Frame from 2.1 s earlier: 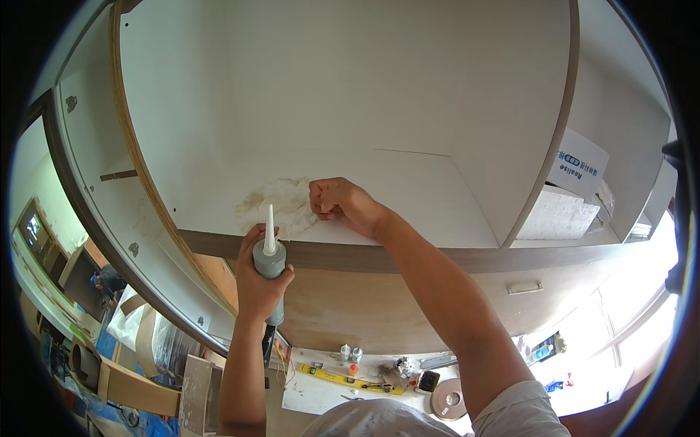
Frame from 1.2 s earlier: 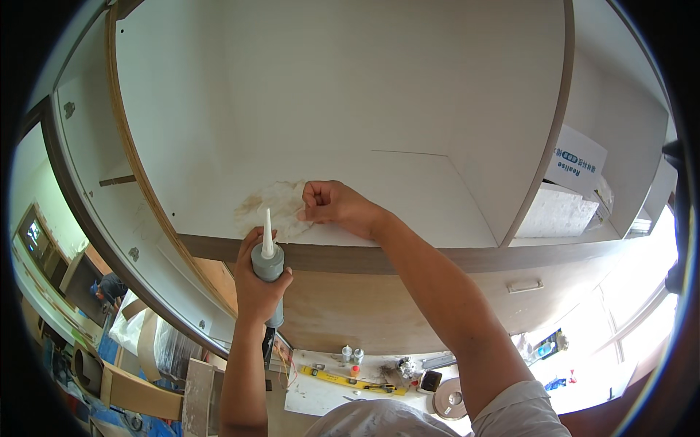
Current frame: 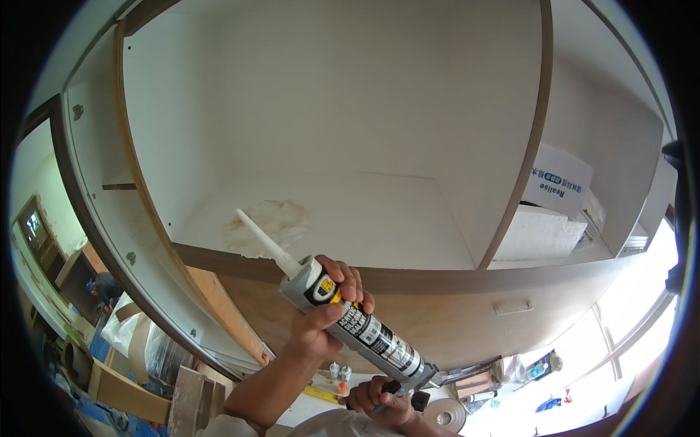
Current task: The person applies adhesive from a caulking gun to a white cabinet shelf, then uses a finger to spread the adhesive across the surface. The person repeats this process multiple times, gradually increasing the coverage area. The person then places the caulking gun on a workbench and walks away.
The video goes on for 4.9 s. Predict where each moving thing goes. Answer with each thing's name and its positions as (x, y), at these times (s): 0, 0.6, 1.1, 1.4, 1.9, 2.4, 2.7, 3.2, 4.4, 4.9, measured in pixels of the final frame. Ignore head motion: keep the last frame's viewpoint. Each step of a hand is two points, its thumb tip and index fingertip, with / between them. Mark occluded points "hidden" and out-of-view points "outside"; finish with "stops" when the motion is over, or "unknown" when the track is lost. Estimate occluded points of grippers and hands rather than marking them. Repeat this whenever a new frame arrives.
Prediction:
caulking gun with sealant tube: (355, 326) (364, 332) (367, 335) (364, 337) (361, 337) (335, 332) (328, 346) (330, 357) (200, 265) (204, 266)
left hand: (340, 310)/(334, 276) (360, 310)/(344, 290) (363, 312)/(346, 291) (361, 315)/(342, 294) (359, 316)/(339, 297) (356, 326)/(334, 309) (364, 353)/(351, 334) (364, 362)/(351, 334) (215, 264)/(200, 241) (218, 266)/(206, 243)
right hand: (389, 398)/(379, 402) (393, 388)/(388, 395) (396, 389)/(392, 399) (394, 390)/(390, 400) (395, 391)/(390, 401) (362, 403)/(365, 395) (340, 366)/(343, 339) (321, 348)/(320, 330) (378, 170)/(379, 174) (379, 170)/(381, 175)

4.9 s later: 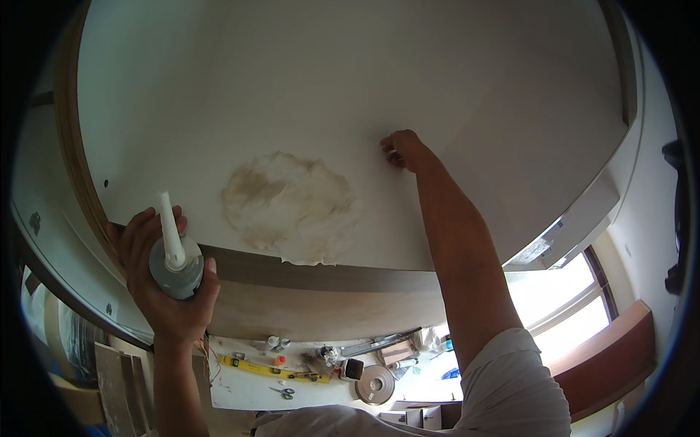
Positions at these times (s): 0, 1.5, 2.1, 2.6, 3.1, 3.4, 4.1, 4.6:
caulking gun with sealant tube: (177, 269) (190, 268) (189, 269) (194, 270) (191, 267) (188, 264) (169, 343) (413, 358)
left hand: (202, 265)/(180, 223) (208, 266)/(187, 226) (208, 270)/(186, 227) (211, 274)/(186, 229) (208, 268)/(187, 228) (204, 262)/(182, 223) (104, 309)/(87, 267) (433, 370)/(431, 305)
right hand: (384, 140)/(384, 145) (372, 127)/(369, 133) (392, 138)/(389, 140) (373, 123)/(373, 129) (354, 107)/(348, 112) (333, 265)/(319, 241) (387, 362)/(380, 345) (414, 409)/(386, 372)

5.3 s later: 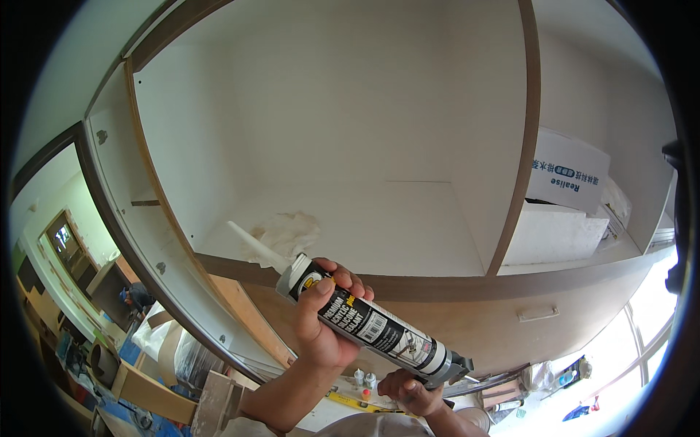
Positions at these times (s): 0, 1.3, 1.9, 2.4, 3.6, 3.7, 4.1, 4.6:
caulking gun with sealant tube: (363, 323) (361, 331) (339, 357) (345, 359) (231, 274) (232, 275) (235, 274) (237, 274)
left hand: (320, 282)/(329, 265) (351, 309)/(340, 294) (375, 362)/(366, 340) (368, 365)/(359, 349) (243, 274)/(231, 253) stops
right hand: (409, 384)/(399, 393) (382, 385)/(380, 379) (329, 362)/(326, 336) (340, 340)/(333, 323) (407, 174)/(406, 179) (405, 173)/(405, 178) (389, 172)/(399, 173) (390, 170)/(390, 170)

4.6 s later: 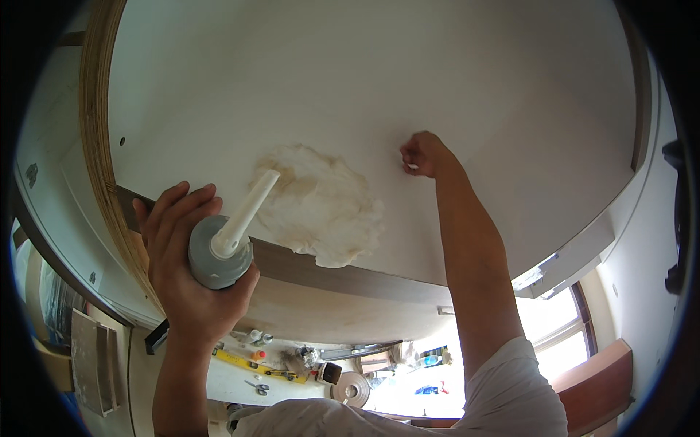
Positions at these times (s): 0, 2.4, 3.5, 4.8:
caulking gun with sealant tube: (220, 253) (425, 366) (474, 397) (409, 377)
left hand: (232, 256)/(218, 209) (470, 287)/(464, 237) (540, 397)/(540, 376) (424, 368)/(423, 359)
right hand: (407, 144)/(409, 144) (419, 425)/(399, 399) (435, 413)/(417, 413) (424, 405)/(425, 392)

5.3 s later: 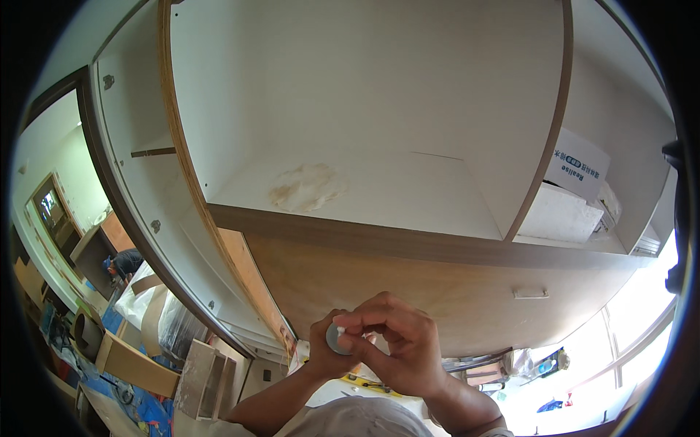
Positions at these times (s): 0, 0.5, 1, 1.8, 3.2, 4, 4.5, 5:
caulking gun with sealant tube: (338, 339) (336, 335) (289, 294) (243, 227) hidden (249, 229) (251, 226) (247, 251)
left hand: (373, 341)/(361, 323) (362, 342)/(351, 321) (312, 296)/(299, 285) (261, 224)/(244, 204) unknown
right hand: (347, 339)/(341, 316) (335, 324)/(330, 306) (393, 232)/(385, 215) (428, 153)/(429, 156) (433, 151)/(431, 152) (402, 144)/(401, 147) (321, 197)/(314, 188) (336, 197)/(337, 192)

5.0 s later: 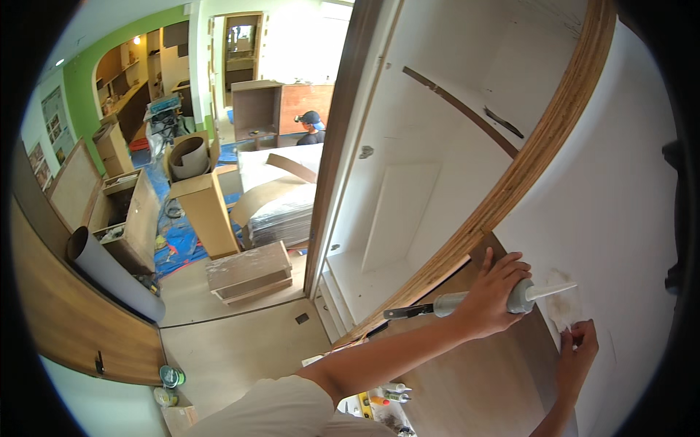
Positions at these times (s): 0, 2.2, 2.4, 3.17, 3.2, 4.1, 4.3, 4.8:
caulking gun with sealant tube: (470, 303) (458, 274) (460, 278) outside outside outside outside outside
left hand: (525, 311)/(529, 279) (485, 252)/(484, 222) (488, 258)/(486, 228) outside/(591, 433) outside/(590, 436) unknown

